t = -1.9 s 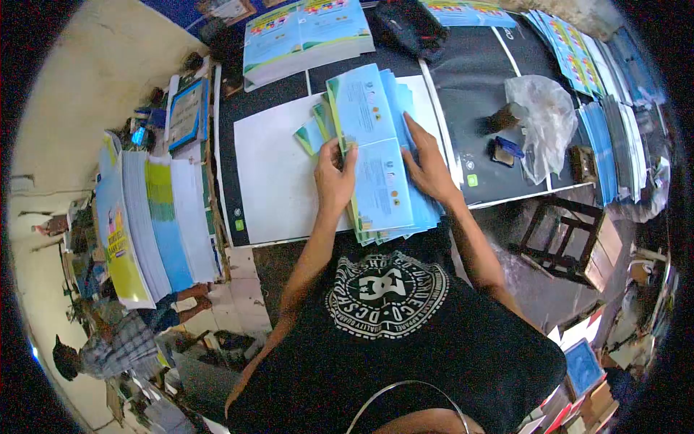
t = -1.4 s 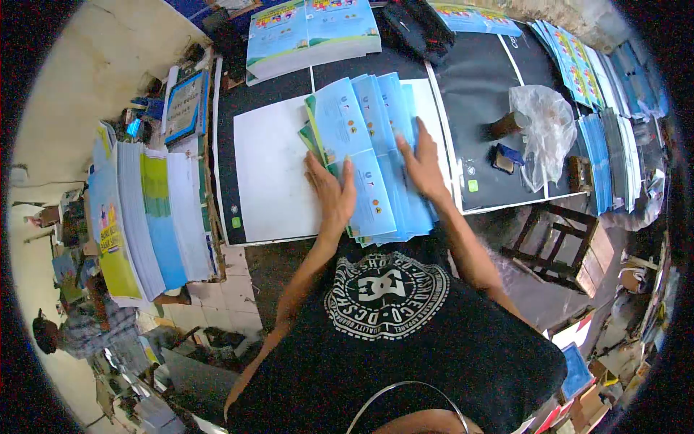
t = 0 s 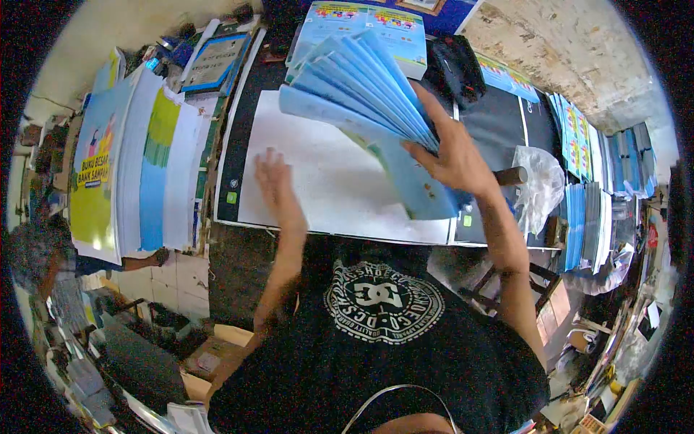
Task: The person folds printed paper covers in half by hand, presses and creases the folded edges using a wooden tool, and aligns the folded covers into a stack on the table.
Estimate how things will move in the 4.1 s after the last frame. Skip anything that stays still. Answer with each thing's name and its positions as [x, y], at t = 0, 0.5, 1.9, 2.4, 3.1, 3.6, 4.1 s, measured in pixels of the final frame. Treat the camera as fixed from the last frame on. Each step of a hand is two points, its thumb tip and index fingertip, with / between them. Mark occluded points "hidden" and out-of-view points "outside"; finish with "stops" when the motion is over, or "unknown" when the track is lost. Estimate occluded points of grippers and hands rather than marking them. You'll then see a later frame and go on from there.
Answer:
stack of folded blue printed covers: [374, 125] [391, 155] [406, 168] [396, 175] [404, 178] [391, 177] [385, 186]
left hand: [284, 167]/[272, 150] [435, 207]/[395, 71] [382, 185]/[388, 148] [379, 181]/[379, 162] [353, 176]/[353, 163] [328, 178]/[333, 164] [308, 193]/[324, 175]
right hand: [408, 146]/[409, 83] [397, 174]/[390, 111] [411, 180]/[412, 153] [423, 190]/[430, 186] [450, 199]/[453, 192] stops

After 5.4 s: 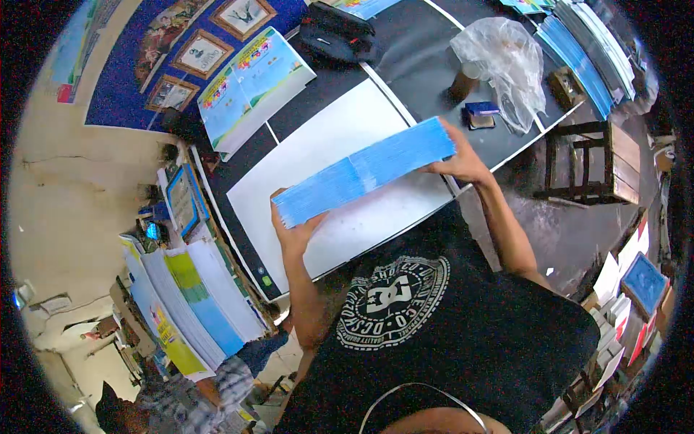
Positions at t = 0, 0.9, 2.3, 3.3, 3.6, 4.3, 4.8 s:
stack of folded blue printed covers: [364, 173] [364, 170] [333, 202] [345, 212] [351, 208] [349, 199] [350, 200]
left hand: [322, 211]/[291, 192] [315, 214]/[300, 207] [341, 221]/[320, 185] [346, 227]/[330, 205] [338, 224]/[334, 212] [336, 213]/[331, 203] [337, 216]/[332, 205]
right hand: [424, 167]/[420, 133] [417, 167]/[426, 142] [376, 207]/[347, 155] [357, 225]/[350, 197] [375, 204]/[374, 195] [416, 174]/[407, 156] [419, 169]/[408, 155]

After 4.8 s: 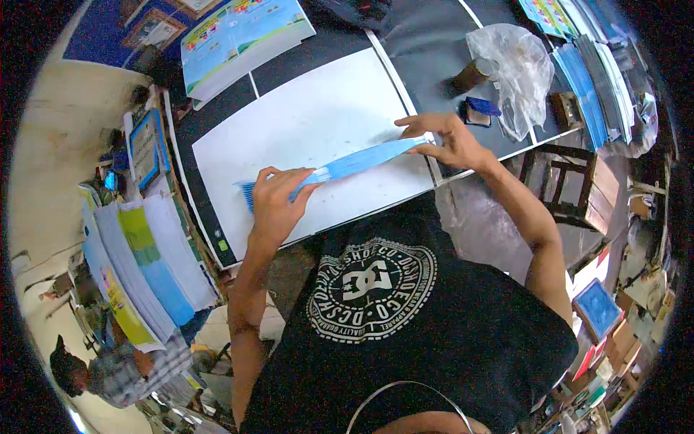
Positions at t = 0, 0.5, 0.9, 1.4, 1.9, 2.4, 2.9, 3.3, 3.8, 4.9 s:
stack of folded blue printed covers: [338, 169] [331, 172] [328, 176] [325, 175] [341, 163] [356, 172] [359, 167] [357, 169] [356, 167] [347, 179]
left hand: [316, 185]/[311, 172] [282, 196]/[276, 187] [260, 209]/[255, 197] [288, 200]/[263, 186] [298, 188]/[279, 181] [266, 154]/[233, 148] [365, 104]/[353, 84] [373, 116]/[357, 83] [376, 110]/[356, 80] [340, 118]/[328, 94]
right hand: [414, 151]/[404, 134] [419, 153]/[412, 140] [421, 154]/[415, 139] [395, 165]/[402, 130] [398, 155]/[405, 138] [403, 155]/[407, 152] [424, 134]/[449, 97] [340, 127]/[353, 70] [360, 116]/[354, 74] [358, 99]/[354, 75]

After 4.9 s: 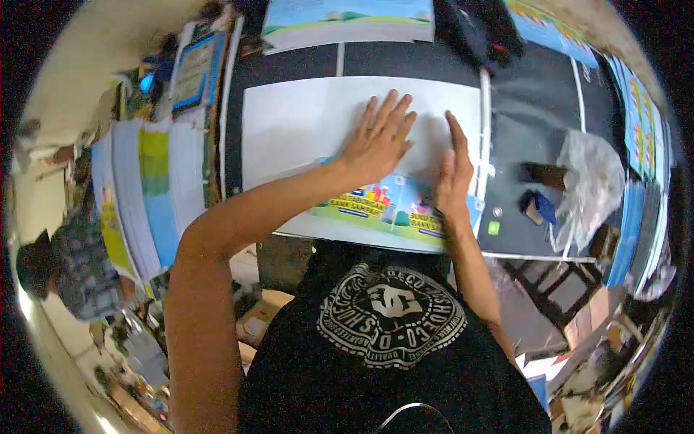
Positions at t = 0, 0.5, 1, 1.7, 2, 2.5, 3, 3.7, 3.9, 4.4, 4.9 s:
left hand: [414, 148]/[415, 117] [407, 146]/[405, 120] [366, 131]/[362, 106] [295, 91]/[268, 76] [249, 19]/[229, 15] [261, 4]/outside outside [216, 7]/[180, 24] [219, 5]/[190, 18] [217, 2]/[189, 14] [198, 4]/[176, 15]
right hand: [445, 150]/[452, 118] [426, 150]/[447, 114] [434, 162]/[452, 123] [420, 161]/[444, 122] [418, 159]/[449, 119] [419, 155]/[448, 115] stops

